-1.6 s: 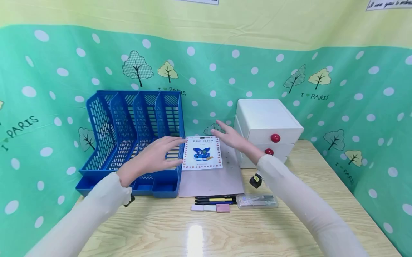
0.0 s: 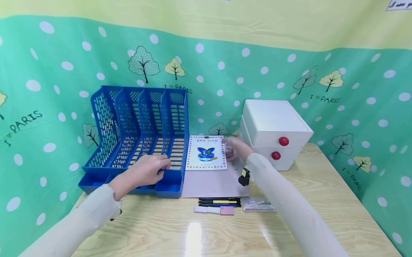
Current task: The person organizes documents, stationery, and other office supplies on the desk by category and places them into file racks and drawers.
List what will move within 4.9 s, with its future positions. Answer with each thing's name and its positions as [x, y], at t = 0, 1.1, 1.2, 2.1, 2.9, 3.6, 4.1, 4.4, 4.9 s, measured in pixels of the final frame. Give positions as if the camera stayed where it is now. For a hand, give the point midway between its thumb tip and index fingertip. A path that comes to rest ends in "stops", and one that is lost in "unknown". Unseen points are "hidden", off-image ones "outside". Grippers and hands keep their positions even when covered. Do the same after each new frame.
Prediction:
white notebook with blue butterfly cover: [207, 153] [206, 153] [207, 152] [203, 146] [201, 147] [205, 145] [210, 136] [213, 123] [210, 99]
right hand: [222, 143] [223, 144] [222, 144] [210, 137] [208, 140] [214, 142] [218, 135] [221, 123] [217, 106]

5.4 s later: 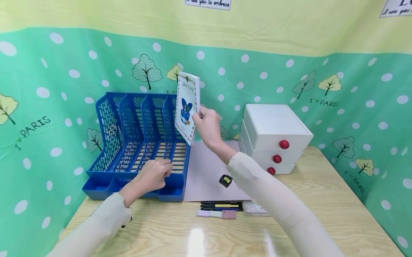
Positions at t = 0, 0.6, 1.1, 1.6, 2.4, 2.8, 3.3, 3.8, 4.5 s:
white notebook with blue butterfly cover: [187, 107] [175, 116] [175, 116] [174, 121] [174, 129] [174, 133] [179, 134] [181, 134] [183, 136]
right hand: [191, 110] [175, 117] [177, 129] [172, 137] [172, 146] [170, 151] [172, 148] [177, 145] [201, 149]

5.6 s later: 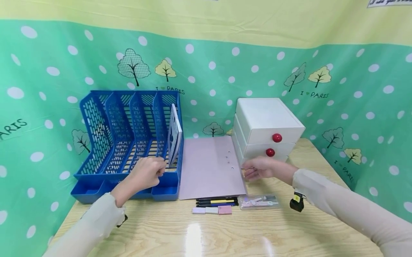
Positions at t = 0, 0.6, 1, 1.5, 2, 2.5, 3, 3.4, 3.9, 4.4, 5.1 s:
pale pink folder: [211, 166] [211, 166] [211, 166] [211, 165] [211, 165] [212, 163] [209, 158] [207, 153] [203, 150] stops
right hand: [241, 170] [244, 171] [243, 173] [237, 175] [236, 171] [234, 166] [228, 154] [222, 141] [213, 129] [207, 127] [208, 128]

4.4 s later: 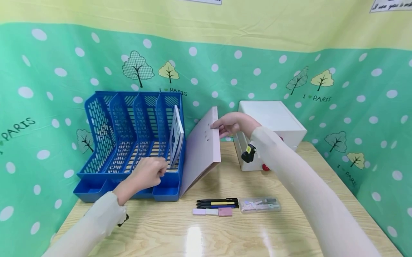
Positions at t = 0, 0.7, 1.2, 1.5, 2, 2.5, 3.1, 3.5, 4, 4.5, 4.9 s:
pale pink folder: [202, 148] [204, 150] [209, 143] [215, 135] [229, 106] [215, 77] [177, 82] [166, 86] [153, 98] stops
left hand: [152, 173] [154, 174] [154, 175] [154, 176] [154, 176] [156, 176] [155, 176] [155, 176] [154, 176] [156, 177] [164, 177]
right hand: [209, 128] [210, 130] [219, 127] [228, 123] [240, 108] [223, 87] [179, 92] [169, 97] [154, 109] [153, 112] [150, 110]

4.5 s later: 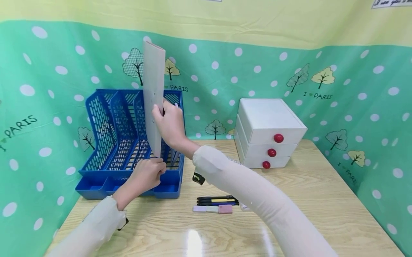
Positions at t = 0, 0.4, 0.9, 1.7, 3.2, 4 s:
pale pink folder: [153, 98] [152, 98] [153, 101] [162, 104] [153, 111] [155, 117]
left hand: [156, 174] [164, 174] [173, 172] stops
right hand: [153, 110] [150, 108] [151, 114] [163, 124] [160, 110] [159, 124]

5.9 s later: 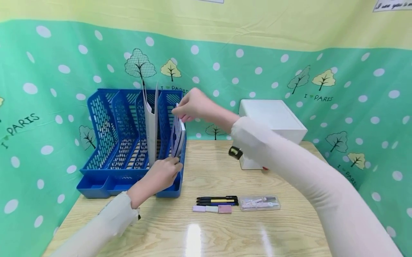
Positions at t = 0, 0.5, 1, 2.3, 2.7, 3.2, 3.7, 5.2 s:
white three-drawer box with red knobs: [272, 126] [272, 126] [272, 126] [233, 136] [224, 135] [217, 134] [216, 132] [216, 130]
left hand: [176, 172] [177, 171] [177, 171] [196, 161] [218, 155] [221, 146] [219, 144] [220, 151]
right hand: [172, 114] [250, 82] [294, 105] [254, 119] [245, 119] [238, 118] [235, 117] [234, 116]

